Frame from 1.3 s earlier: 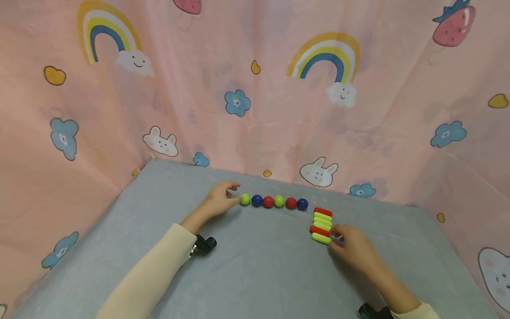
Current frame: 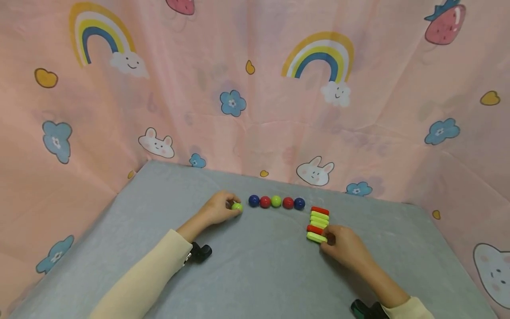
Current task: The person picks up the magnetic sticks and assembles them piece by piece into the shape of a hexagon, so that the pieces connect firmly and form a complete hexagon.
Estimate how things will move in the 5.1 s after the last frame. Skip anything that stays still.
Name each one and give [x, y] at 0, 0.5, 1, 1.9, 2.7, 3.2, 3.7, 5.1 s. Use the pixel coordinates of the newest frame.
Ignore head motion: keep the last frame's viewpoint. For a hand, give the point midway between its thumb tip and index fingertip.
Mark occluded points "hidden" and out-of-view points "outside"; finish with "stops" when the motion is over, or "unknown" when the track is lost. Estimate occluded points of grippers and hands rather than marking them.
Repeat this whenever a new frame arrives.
green magnetic ball: [237, 208] [240, 220] [251, 228] [254, 232] [254, 231] [250, 232] stops
yellow-green magnetic stick: [316, 237] [297, 233] [279, 233] [270, 234] [267, 232] stops
blue magnetic ball: [300, 204] [300, 204] [300, 204] [300, 204] [300, 204] [300, 204] [300, 204] [282, 232]
left hand: [248, 207] [250, 221] [262, 228] [265, 232] stops
right hand: [329, 241] [308, 236] [291, 235] [283, 236] [279, 233] [295, 213] [304, 201] [286, 231]

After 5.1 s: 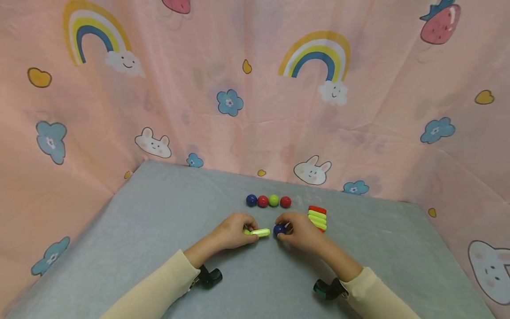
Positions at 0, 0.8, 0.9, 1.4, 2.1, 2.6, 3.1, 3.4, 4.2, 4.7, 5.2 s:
green magnetic ball: [246, 232] [249, 233] [249, 235] [246, 241] [242, 251] [242, 250] [243, 254] [243, 256] [240, 259] stops
yellow-green magnetic stick: [261, 233] [262, 235] [262, 234] [265, 235] [261, 238] [258, 243] [254, 247] [252, 249] [247, 250] stops
blue magnetic ball: [280, 231] [276, 234] [276, 234] [276, 235] [270, 235] [269, 234] [269, 233] [267, 234] [259, 230] stops
red magnetic stick: hidden hidden hidden [314, 229] [313, 231] [303, 236] [283, 240] [281, 238] [273, 232] stops
left hand: [265, 234] [269, 235] [271, 234] [276, 232] [274, 232] [278, 231] [277, 233] [276, 233] [274, 231] stops
right hand: [283, 230] [290, 233] [296, 232] [320, 229] [319, 231] [309, 236] [290, 240] [290, 238] [284, 232] [283, 226] [292, 205]

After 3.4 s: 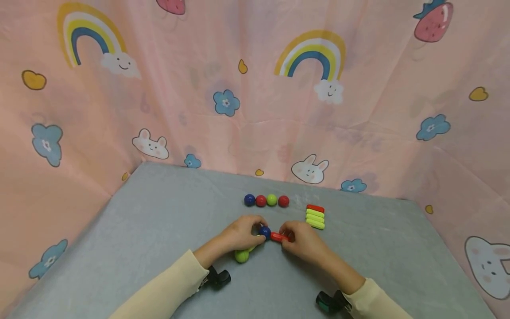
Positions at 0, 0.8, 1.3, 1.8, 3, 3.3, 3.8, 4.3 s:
blue magnetic ball: [265, 233] [257, 229] stops
red magnetic stick: [279, 237] [271, 232] [268, 231] stops
red magnetic ball: [284, 201] [284, 201] [284, 201] [283, 201] [284, 211] [283, 223] [281, 230] [280, 231]
right hand: [288, 237] [282, 231] [281, 225] [290, 204] [290, 210] [288, 222] [286, 230] [295, 228]

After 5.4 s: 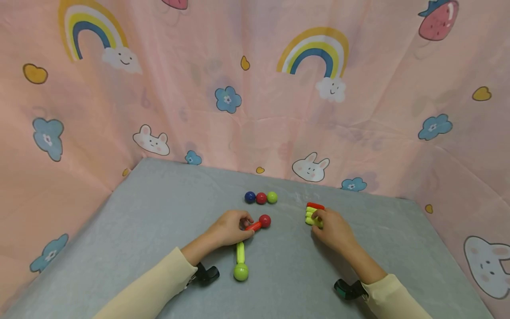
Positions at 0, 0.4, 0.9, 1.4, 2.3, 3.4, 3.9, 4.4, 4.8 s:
green magnetic ball: [241, 272] [241, 272] [241, 272] [241, 272] [251, 277] stops
red magnetic stick: [254, 227] [255, 226] [254, 226] [255, 227] [253, 226] [238, 237] stops
red magnetic ball: [265, 221] [265, 220] [265, 221] [265, 221] [259, 219] [248, 217] [242, 217] stops
yellow-green magnetic stick: [313, 222] [313, 224] [297, 228] [277, 229] [273, 226] [263, 219] [257, 219] stops
left hand: [261, 228] [266, 224] [266, 225] [266, 225] [264, 222] [261, 218] [255, 219] stops
right hand: [319, 223] [319, 225] [303, 228] [283, 230] [282, 227] [281, 208] [280, 196] [279, 197] [279, 201]

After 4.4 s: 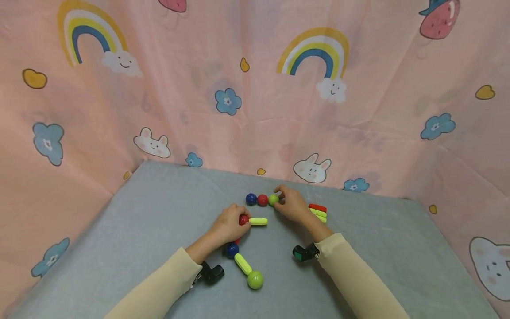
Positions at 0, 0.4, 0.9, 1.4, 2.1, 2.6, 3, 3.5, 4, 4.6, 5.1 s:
green magnetic ball: [255, 280] [255, 280] [255, 280] [255, 280] [255, 280] [255, 280] [257, 281] [263, 283] [278, 285] [277, 279] [277, 279]
yellow-green magnetic stick: [243, 263] [243, 263] [243, 263] [243, 263] [243, 263] [243, 263] [243, 266] [247, 271] [260, 279] stops
blue magnetic ball: [232, 250] [232, 250] [232, 250] [232, 250] [232, 250] [232, 250] [231, 253] [231, 262] [241, 273] stops
red magnetic stick: [237, 241] [237, 241] [237, 241] [237, 241] [237, 241] [237, 241] [234, 240] [232, 245] [236, 254] [231, 257] [231, 257]
yellow-green magnetic stick: [258, 222] [258, 222] [259, 222] [259, 221] [259, 221] [262, 222] [257, 221] [251, 221] [249, 225] [248, 224] hidden
green magnetic ball: [273, 200] [275, 203] [274, 220] [274, 222] [274, 221] [274, 222] [268, 220] [261, 218] [256, 220] stops
yellow-green magnetic stick: [320, 218] [320, 218] [320, 218] [320, 218] [316, 217] [315, 219] [313, 222] [298, 224] [274, 227] [268, 225] [268, 225]
left hand: [257, 221] [257, 221] [258, 221] [258, 221] [265, 212] [270, 218] [266, 219] [259, 220] [257, 224] [264, 219] [267, 221]
right hand: [280, 198] [281, 203] [279, 219] [283, 222] [321, 217] [322, 219] [321, 221] [303, 224] [280, 227] [274, 226] [276, 226]

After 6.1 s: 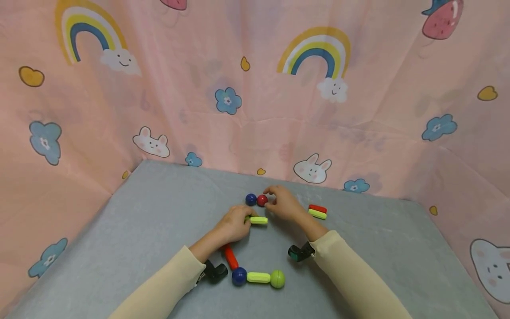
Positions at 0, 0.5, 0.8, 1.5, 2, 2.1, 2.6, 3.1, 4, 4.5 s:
red magnetic ball: [262, 200] [265, 203] [268, 210] [273, 224] stops
yellow-green magnetic stick: [317, 214] [317, 214] [317, 214] [317, 214] [317, 214] [317, 214] [317, 214] [316, 215] [298, 230] [285, 237]
right hand: [271, 199] [270, 202] [272, 210] [276, 225] [293, 221] [300, 219] [320, 213] [322, 216] [303, 229] [291, 237]

